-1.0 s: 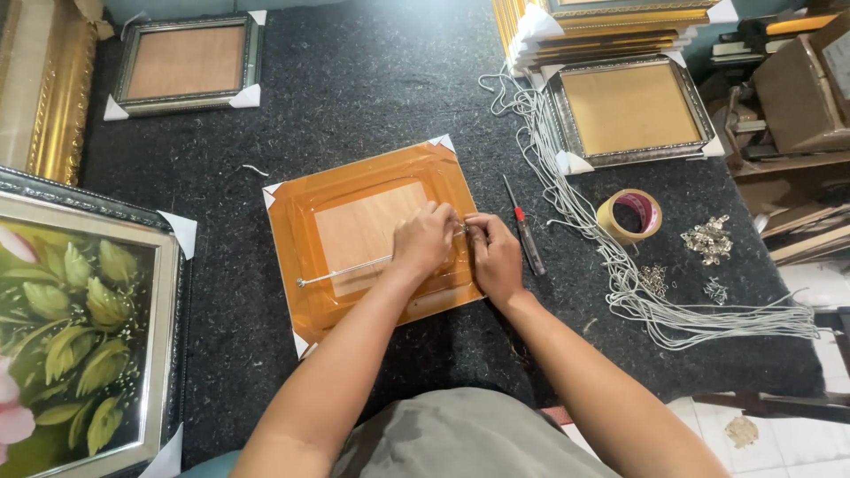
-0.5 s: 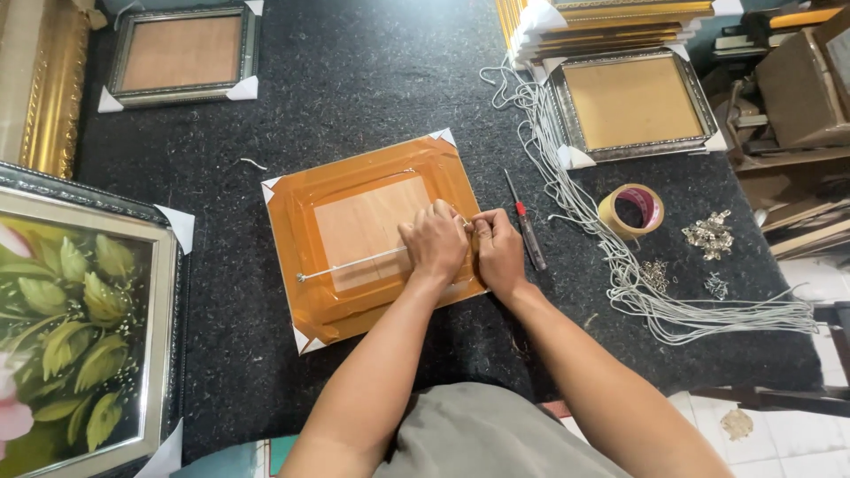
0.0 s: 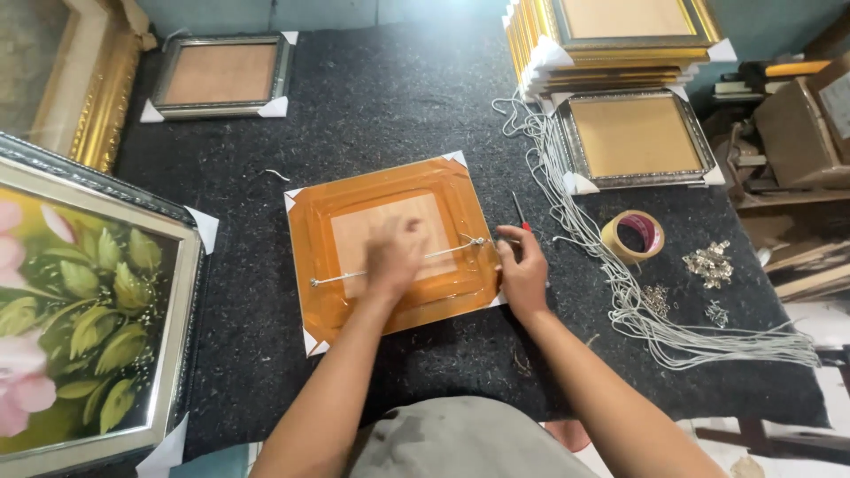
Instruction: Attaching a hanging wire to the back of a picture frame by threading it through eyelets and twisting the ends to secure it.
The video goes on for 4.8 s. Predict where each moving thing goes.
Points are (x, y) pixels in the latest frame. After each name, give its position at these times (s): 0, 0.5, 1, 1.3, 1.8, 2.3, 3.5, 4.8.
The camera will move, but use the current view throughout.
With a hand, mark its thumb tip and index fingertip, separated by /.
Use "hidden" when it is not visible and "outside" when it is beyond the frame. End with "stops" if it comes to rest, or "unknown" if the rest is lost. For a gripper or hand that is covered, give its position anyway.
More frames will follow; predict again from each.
left hand: (423, 238)/(418, 228) (326, 285)/(288, 251) (314, 285)/(294, 256) (312, 284)/(295, 255) (311, 281)/(297, 254) (304, 278)/(294, 254) (298, 279)/(293, 265) (291, 281)/(288, 248)
right hand: (504, 241)/(502, 229) (491, 262)/(486, 238) (485, 261)/(484, 240) (486, 259)/(485, 238) (485, 258)/(485, 238) (487, 258)/(484, 240) (486, 247)/(482, 236) (507, 244)/(505, 203)

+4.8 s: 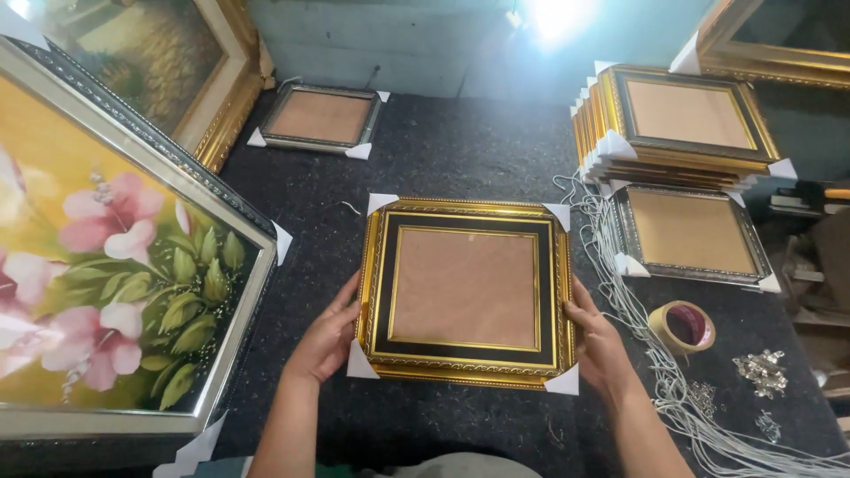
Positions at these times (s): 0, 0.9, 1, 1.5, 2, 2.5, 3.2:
gold and black picture frame with hanging cord: (464, 289) (447, 266) (449, 277) (418, 222) (340, 141) (328, 94) (310, 102)
left hand: (360, 302)/(360, 273) (319, 268)/(340, 248) (323, 279)/(350, 265) (334, 296)/(319, 284) (336, 271)/(324, 256) (341, 271)/(328, 262) (340, 266)/(329, 262)
right hand: (566, 306)/(566, 269) (546, 268)/(542, 287) (551, 286)/(541, 302) (514, 240)/(497, 251) (422, 141)/(416, 161) (398, 97)/(386, 109) (371, 113)/(368, 119)

